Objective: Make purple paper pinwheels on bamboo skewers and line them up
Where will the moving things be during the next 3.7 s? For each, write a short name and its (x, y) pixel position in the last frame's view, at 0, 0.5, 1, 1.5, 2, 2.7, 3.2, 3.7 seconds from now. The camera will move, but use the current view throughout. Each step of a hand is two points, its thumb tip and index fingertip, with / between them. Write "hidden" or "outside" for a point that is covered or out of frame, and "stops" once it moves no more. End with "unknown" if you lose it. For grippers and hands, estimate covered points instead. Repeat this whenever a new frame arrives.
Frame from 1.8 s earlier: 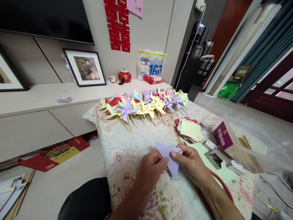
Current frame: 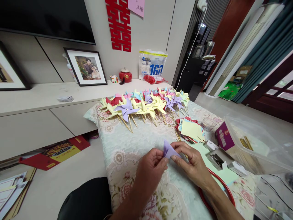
purple paper square: (169, 151) (169, 152) (176, 157) (178, 156) (172, 153) (170, 150) (166, 148) (167, 149)
left hand: (169, 158)/(167, 159) (166, 158)/(166, 161) (168, 165)/(169, 171) (168, 162)/(168, 167) (167, 158)/(165, 163) (167, 157)/(164, 161) (164, 153)/(162, 158) (164, 151)/(162, 157)
right hand: (172, 156)/(172, 160) (172, 155)/(173, 159) (169, 161)/(172, 163) (171, 158)/(174, 160) (169, 162)/(169, 158) (170, 158)/(168, 148) (171, 155)/(169, 147) (172, 155)/(171, 147)

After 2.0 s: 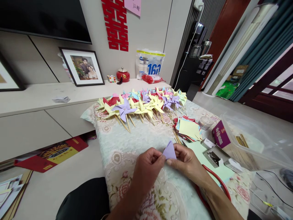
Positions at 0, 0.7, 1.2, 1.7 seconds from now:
purple paper square: (170, 152) (167, 149) (164, 147) (164, 148)
left hand: (164, 157)/(162, 162) (165, 156)/(162, 160) (162, 152)/(159, 157) (162, 150)/(160, 156)
right hand: (166, 161)/(166, 156) (168, 157)/(166, 147) (168, 154)/(167, 146) (170, 153)/(168, 146)

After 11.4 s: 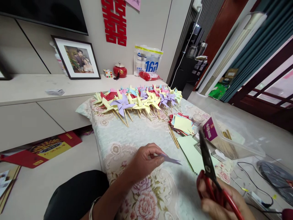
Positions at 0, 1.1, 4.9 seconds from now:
purple paper square: (169, 159) (169, 175) (162, 156)
red-handled scissors: (213, 181) (178, 161) (210, 177)
left hand: (164, 159)/(166, 160) (167, 163)/(172, 166) (156, 151)/(158, 153)
right hand: (198, 196)/(198, 191) (168, 166)/(170, 169) (213, 184)/(209, 175)

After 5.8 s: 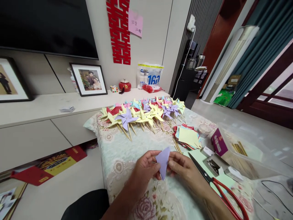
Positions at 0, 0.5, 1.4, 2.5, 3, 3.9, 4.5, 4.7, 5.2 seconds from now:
purple paper square: (163, 161) (168, 168) (165, 171) (164, 172) (159, 169) (170, 193) (170, 159) (172, 155) (165, 156)
left hand: (164, 164)/(163, 155) (171, 175)/(170, 164) (174, 188)/(168, 163) (165, 174)/(165, 164) (161, 164)/(163, 161) (168, 186)/(168, 167) (173, 178)/(172, 165) (169, 169)/(169, 164) (168, 159)/(167, 156)
right hand: (167, 161)/(162, 160) (168, 166)/(165, 156) (166, 168)/(165, 154) (172, 162)/(168, 158) (169, 170)/(168, 153) (171, 173)/(166, 161) (176, 158)/(176, 156) (178, 157)/(177, 155) (169, 168)/(168, 163)

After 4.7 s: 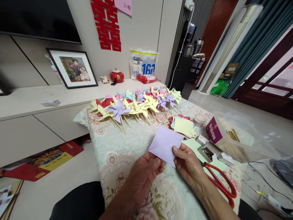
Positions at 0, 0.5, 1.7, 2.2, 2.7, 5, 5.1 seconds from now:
purple paper square: (166, 145) (158, 148) (153, 153) (156, 155) (157, 155) (164, 173) (164, 173)
left hand: (163, 160)/(162, 154) (161, 151)/(161, 147) (155, 155)/(153, 156) (157, 159)/(154, 162) (157, 160)/(156, 165) (158, 170)/(158, 169) (159, 172)/(161, 176)
right hand: (172, 147)/(172, 145) (163, 159)/(162, 154) (163, 165)/(158, 166) (162, 164)/(164, 170) (162, 163)/(166, 168) (163, 172)/(159, 145) (164, 172)/(159, 146)

